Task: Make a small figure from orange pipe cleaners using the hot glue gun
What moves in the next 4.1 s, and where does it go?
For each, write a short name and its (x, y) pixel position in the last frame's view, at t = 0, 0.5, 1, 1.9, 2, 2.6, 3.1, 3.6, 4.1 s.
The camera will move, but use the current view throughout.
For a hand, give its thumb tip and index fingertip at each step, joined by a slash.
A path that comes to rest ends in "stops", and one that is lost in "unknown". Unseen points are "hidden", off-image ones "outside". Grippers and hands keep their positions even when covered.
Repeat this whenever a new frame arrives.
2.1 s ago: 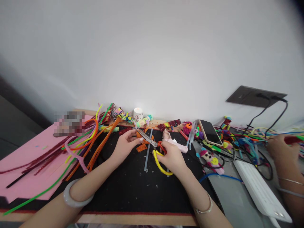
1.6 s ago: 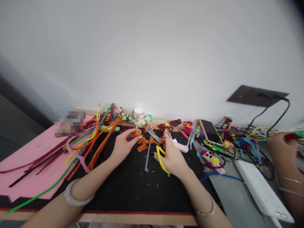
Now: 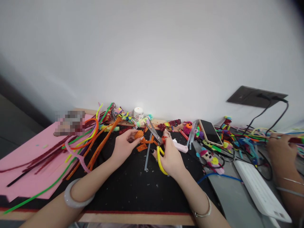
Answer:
scissors with red and yellow handles: (160, 144) (157, 150) stops
left hand: (142, 138)/(139, 133) (141, 139)/(139, 138) (141, 140)/(140, 138) (142, 139)/(140, 138) (141, 140)/(139, 139) (141, 140)/(140, 139) (142, 141)/(141, 139) (142, 140)/(141, 138) (141, 139)/(138, 140)
right hand: (156, 151)/(161, 142) (152, 154)/(160, 153) (152, 154)/(161, 156) (153, 152)/(159, 149) (152, 153)/(160, 151) (153, 153)/(161, 156) (155, 154)/(161, 158) (155, 151)/(161, 157) (152, 153)/(159, 151)

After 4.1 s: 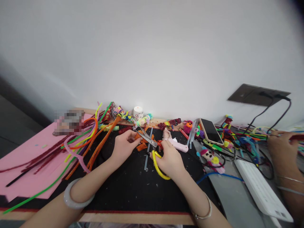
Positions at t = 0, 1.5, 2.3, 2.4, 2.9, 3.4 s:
scissors with red and yellow handles: (157, 149) (156, 149) (132, 164) stops
pink hot glue gun: (172, 142) (172, 142) (172, 142) (172, 142) (169, 141) (168, 138)
orange pipe cleaner figure: (138, 136) (123, 122) (136, 131) (138, 132) stops
left hand: (141, 138)/(138, 139) (126, 124)/(124, 121) (137, 133)/(138, 128) (138, 134)/(139, 129) (142, 135)/(141, 131) (140, 134)/(139, 133)
right hand: (152, 153)/(159, 151) (157, 152)/(157, 147) (138, 166)/(133, 159) (143, 157)/(139, 155) (173, 146)/(172, 135) (172, 145)/(171, 137)

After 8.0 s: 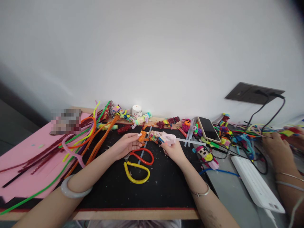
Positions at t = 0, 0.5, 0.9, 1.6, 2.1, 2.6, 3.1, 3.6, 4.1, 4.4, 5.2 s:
pink hot glue gun: hidden (169, 136) (169, 138) (175, 140) stops
orange pipe cleaner figure: (143, 137) (140, 134) (136, 131) (133, 130) (137, 130) (141, 128) (143, 131) (143, 134) (144, 136) (144, 136) (146, 140)
short orange pipe cleaner piece: hidden (152, 137) (152, 137) (150, 138) (150, 140) (151, 140) (155, 139) (155, 139) (152, 141) (155, 139) (151, 143)
left hand: (142, 136)/(142, 137) (138, 133)/(139, 134) (134, 131)/(135, 131) (131, 131)/(133, 130) (133, 130)/(137, 129) (139, 128)/(141, 129) (142, 130)/(142, 131) (143, 135)/(143, 133) (144, 136)/(145, 134) (144, 135)/(144, 134) (147, 140)/(149, 140)

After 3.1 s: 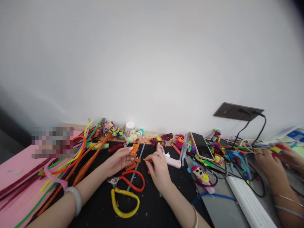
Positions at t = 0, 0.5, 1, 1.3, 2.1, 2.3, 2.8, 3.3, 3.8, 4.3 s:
orange pipe cleaner figure: (134, 150) (134, 154) (134, 156) (135, 156) (137, 162) (136, 162) (131, 150) (125, 145) (127, 149) (128, 153)
short orange pipe cleaner piece: (146, 160) (145, 160) (143, 163) (146, 159) (141, 165) (142, 164) (150, 155) (151, 154) (145, 159) (148, 156)
left hand: (133, 149)/(133, 150) (134, 155)/(135, 152) (134, 157)/(136, 154) (134, 155)/(135, 154) (136, 162)/(140, 161) (137, 160)/(140, 160) (130, 150)/(131, 150) (124, 145)/(125, 144) (125, 149)/(127, 150) (127, 151)/(130, 154)
right hand: (148, 160)/(146, 161) (151, 161)/(145, 160) (149, 162)/(147, 163) (153, 159)/(151, 158) (146, 164)/(144, 165) (146, 163)/(145, 164) (155, 156)/(155, 155) (157, 156)/(157, 155) (152, 159)/(150, 159) (154, 157)/(153, 156)

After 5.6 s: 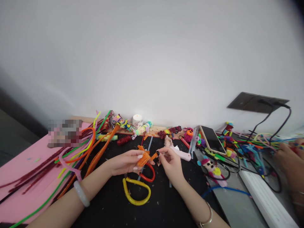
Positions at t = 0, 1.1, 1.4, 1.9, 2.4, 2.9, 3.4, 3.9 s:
orange pipe cleaner figure: (143, 159) (144, 151) (144, 151) (146, 153) (148, 156) stops
short orange pipe cleaner piece: (154, 156) (157, 151) (150, 157) (148, 157) stops
left hand: (144, 157)/(151, 160) (144, 149)/(146, 152) (145, 148)/(145, 152) (147, 151)/(149, 152) (149, 154)/(149, 154) (150, 154)/(149, 156) (150, 155)/(148, 157) (150, 155)/(147, 157)
right hand: (158, 154)/(158, 153) (163, 151)/(162, 149) (157, 157)/(156, 157) (155, 159)/(153, 158) (154, 159)/(152, 161) (154, 158)/(152, 163) stops

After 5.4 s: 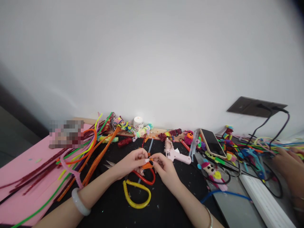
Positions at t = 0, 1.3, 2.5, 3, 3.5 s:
orange pipe cleaner figure: (147, 164) (150, 159) stops

